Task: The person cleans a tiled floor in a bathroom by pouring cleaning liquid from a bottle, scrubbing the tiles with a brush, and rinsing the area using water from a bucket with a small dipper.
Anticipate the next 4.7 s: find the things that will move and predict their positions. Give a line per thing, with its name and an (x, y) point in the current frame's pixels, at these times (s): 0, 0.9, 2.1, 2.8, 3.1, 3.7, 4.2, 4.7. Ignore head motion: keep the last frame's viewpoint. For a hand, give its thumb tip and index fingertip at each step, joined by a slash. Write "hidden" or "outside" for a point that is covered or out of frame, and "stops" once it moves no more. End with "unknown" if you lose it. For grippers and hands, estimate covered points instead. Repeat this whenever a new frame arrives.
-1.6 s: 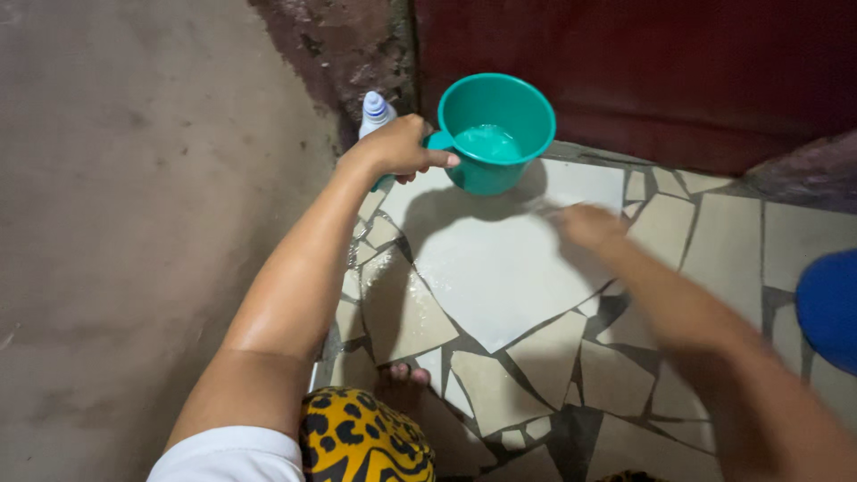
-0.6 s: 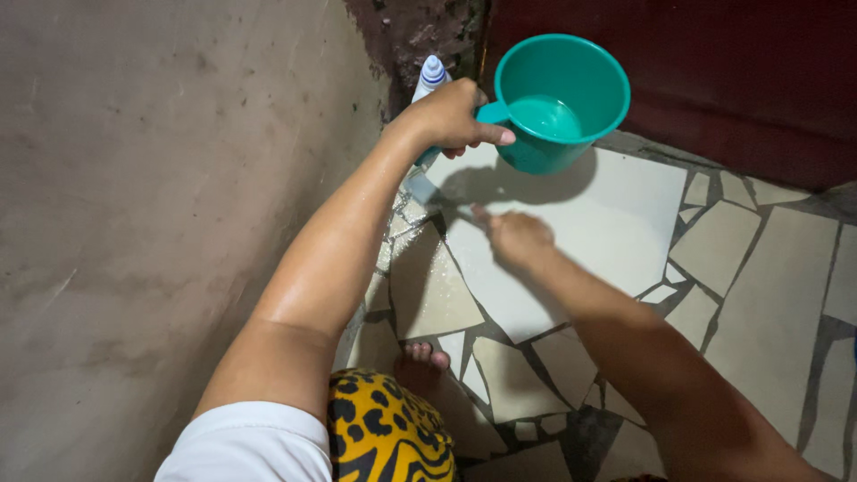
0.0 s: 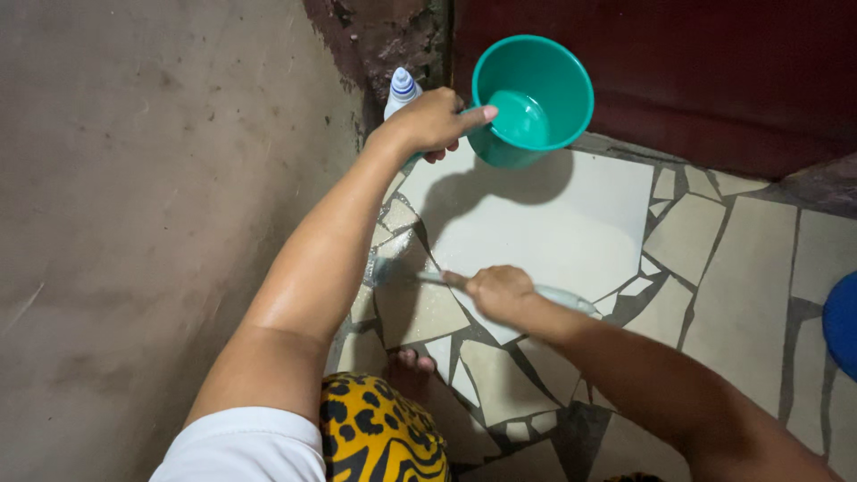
green plastic dipper: (526, 102) (546, 124) (625, 166) (667, 199) (699, 203) (709, 210) (681, 198) (680, 191)
long-handled scrub brush: (462, 283) (624, 230) (568, 331) (784, 382) (725, 365) (829, 409) (810, 348) (817, 287)
left hand: (498, 111)/(452, 141) (512, 138)/(474, 145) (589, 158)/(554, 169) (627, 190)/(587, 197) (648, 200)/(608, 203) (648, 212)/(617, 209) (622, 204)/(598, 205) (621, 197)/(604, 202)
right hand: (496, 281)/(454, 264) (598, 273)/(582, 225) (600, 339)/(607, 357) (752, 390)/(757, 378) (730, 394)/(726, 358) (753, 389)/(753, 356) (778, 356)/(781, 332) (799, 291)/(797, 291)

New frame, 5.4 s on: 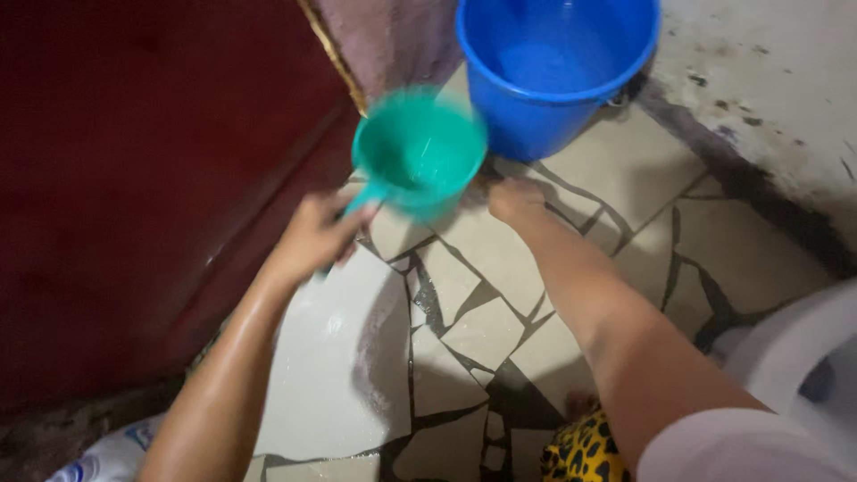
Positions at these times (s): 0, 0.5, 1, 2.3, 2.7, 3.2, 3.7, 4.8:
green plastic dipper: (416, 153) (552, 23) (575, 24) (241, 376) (171, 445) (152, 440) (237, 402) (143, 450)
long-handled scrub brush: (493, 189) (510, 190) (491, 202) (393, 246) (322, 348) (334, 351) hidden (301, 387)
white cleaner bottle: (114, 453) (114, 453) (114, 453) (114, 453) (114, 453) (114, 453) (114, 453) outside
left hand: (377, 207)/(366, 228) (555, 71)/(560, 76) (541, 6)/(520, 39) (257, 391)/(271, 398) (192, 455)/(211, 457) (208, 448)/(221, 454) (267, 435)/(269, 444) outside
right hand: (488, 196)/(486, 191) (500, 204)/(493, 204) (487, 210)/(493, 208) (395, 247)/(390, 237) (340, 344)/(312, 345) (348, 345)/(331, 328) (289, 411)/(280, 388) (196, 444)/(182, 426)

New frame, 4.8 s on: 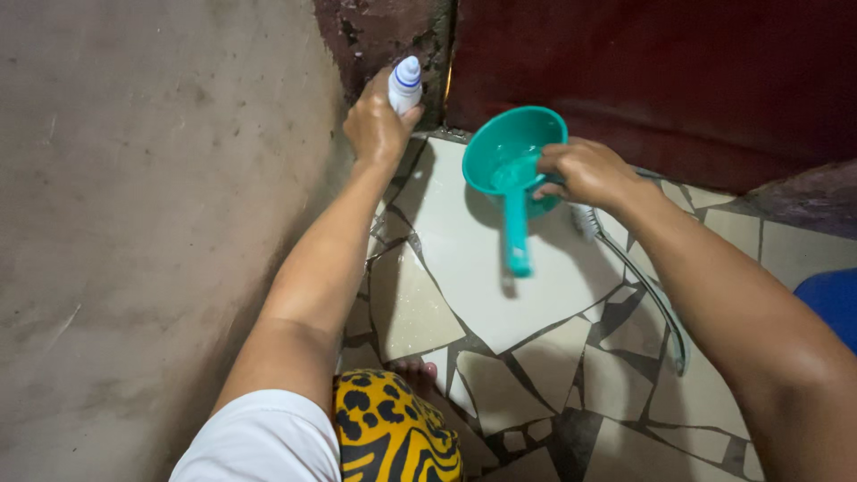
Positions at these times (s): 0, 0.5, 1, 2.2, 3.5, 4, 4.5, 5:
green plastic dipper: (516, 161) (456, 166) (510, 173) (466, 208) (489, 183) (494, 182) (527, 182) (638, 175)
long-handled scrub brush: (640, 278) hidden hidden (692, 251) (715, 274) (709, 274) (777, 313) (801, 338)
white cleaner bottle: (403, 91) (404, 93) hidden (395, 141) stops
left hand: (417, 111)/(390, 69) (418, 114)/(393, 75) (433, 113)/(404, 56) (434, 225)/(408, 222) (462, 197)/(432, 198) (474, 201)/(455, 181) (512, 205)/(493, 184) (609, 211)/(578, 193)
right hand: (537, 203)/(542, 182) (491, 196)/(486, 183) (534, 204)/(531, 194) (686, 251)/(676, 249) (731, 288)/(722, 275) (707, 291)/(705, 264) (762, 324)/(756, 302) (806, 348)/(802, 326)

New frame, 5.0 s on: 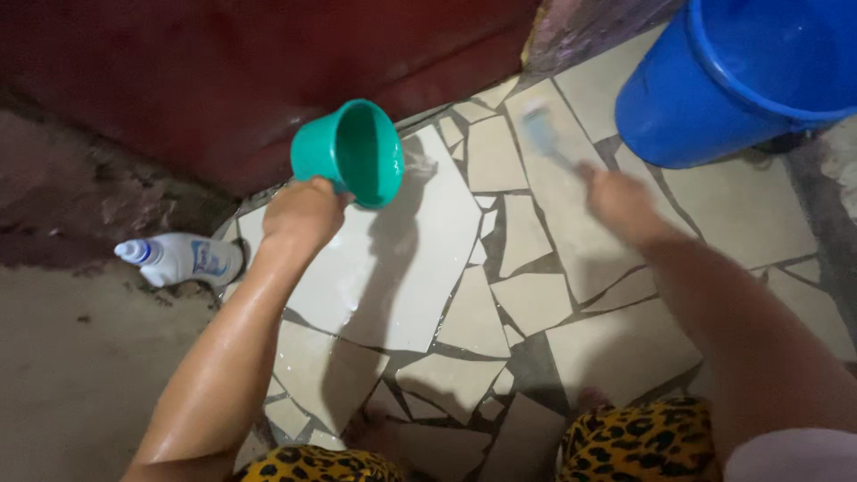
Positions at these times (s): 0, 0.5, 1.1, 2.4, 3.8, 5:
green plastic dipper: (348, 154) (404, 132) (342, 229) (383, 179) (411, 171) (573, 181)
long-handled scrub brush: (585, 174) (590, 176) (592, 168) (501, 106) (595, 152) (789, 257)
left hand: (349, 198)/(321, 200) (404, 177)/(378, 168) (338, 203)/(330, 211) (361, 171)/(347, 180) (393, 173)/(374, 174) (549, 199)/(521, 185)
right hand: (584, 182)/(576, 166) (608, 178)/(599, 169) (594, 167)/(579, 157) (499, 121)/(487, 118) (599, 160)/(605, 171) (799, 263)/(787, 244)

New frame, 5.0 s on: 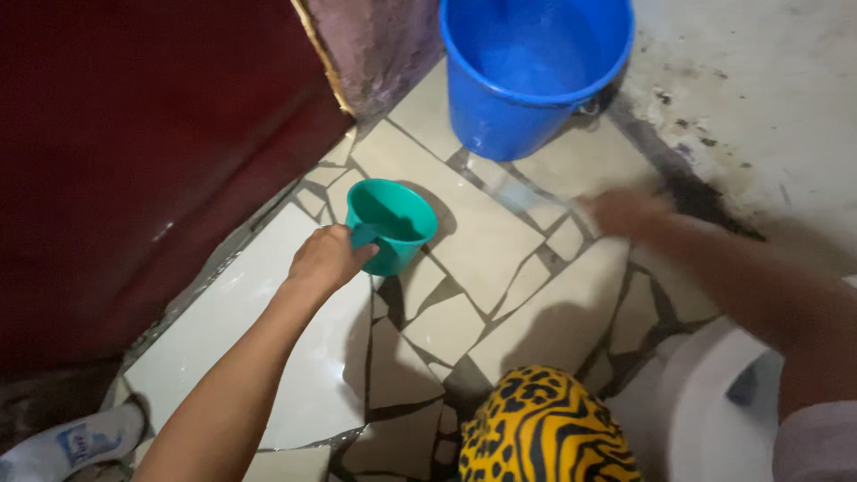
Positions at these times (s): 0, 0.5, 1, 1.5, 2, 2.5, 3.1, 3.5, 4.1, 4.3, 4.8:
green plastic dipper: (388, 226) (408, 200) (410, 209) (418, 190) (457, 192) (525, 198) (564, 186) (583, 183) (586, 225) (574, 228) (652, 191)
long-handled scrub brush: (587, 205) (552, 222) (622, 229) (607, 193) (673, 238) (603, 250) (697, 155) (722, 178) (670, 229) (662, 250) (642, 303)
left hand: (374, 251)/(347, 248) (398, 230)/(367, 226) (391, 236)/(362, 234) (400, 214)/(370, 214) (432, 207)/(396, 210) (488, 211)/(459, 210) (533, 196)/(511, 195) (548, 193)/(525, 185) (551, 215)/(540, 204) (543, 217)/(537, 202) (603, 187)/(588, 180)
right hand: (593, 207)/(582, 195) (555, 220)/(560, 221) (618, 232)/(608, 226) (568, 210)/(568, 214) (659, 246)/(657, 238) (609, 250)/(612, 254) (674, 166)/(671, 171) (702, 166)/(698, 171) (669, 237)/(669, 234) (617, 248)/(622, 247) (652, 315)/(648, 318)

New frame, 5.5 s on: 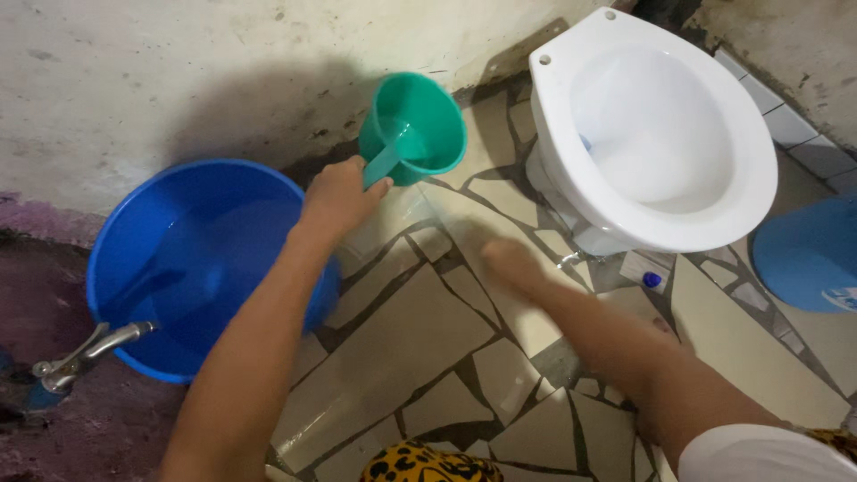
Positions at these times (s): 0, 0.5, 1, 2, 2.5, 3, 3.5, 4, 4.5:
green plastic dipper: (411, 130) (404, 109) (394, 82) (377, 72) (379, 74) (384, 77) (386, 89) stops
long-handled scrub brush: (482, 245) (454, 248) (429, 251) (474, 151) (449, 169) (513, 170) (532, 184) (501, 210) (483, 249)
left hand: (389, 184)/(363, 183) (379, 172)/(359, 170) (372, 163)/(357, 165) (358, 159)/(340, 155) stops
right hand: (500, 244)/(497, 240) (476, 241)/(472, 237) (450, 251)/(446, 247) (485, 136)/(477, 136) (457, 151)/(443, 164) (463, 189)/(458, 193) (516, 205)/(518, 198) (493, 224)/(494, 215) (483, 253)/(490, 252)

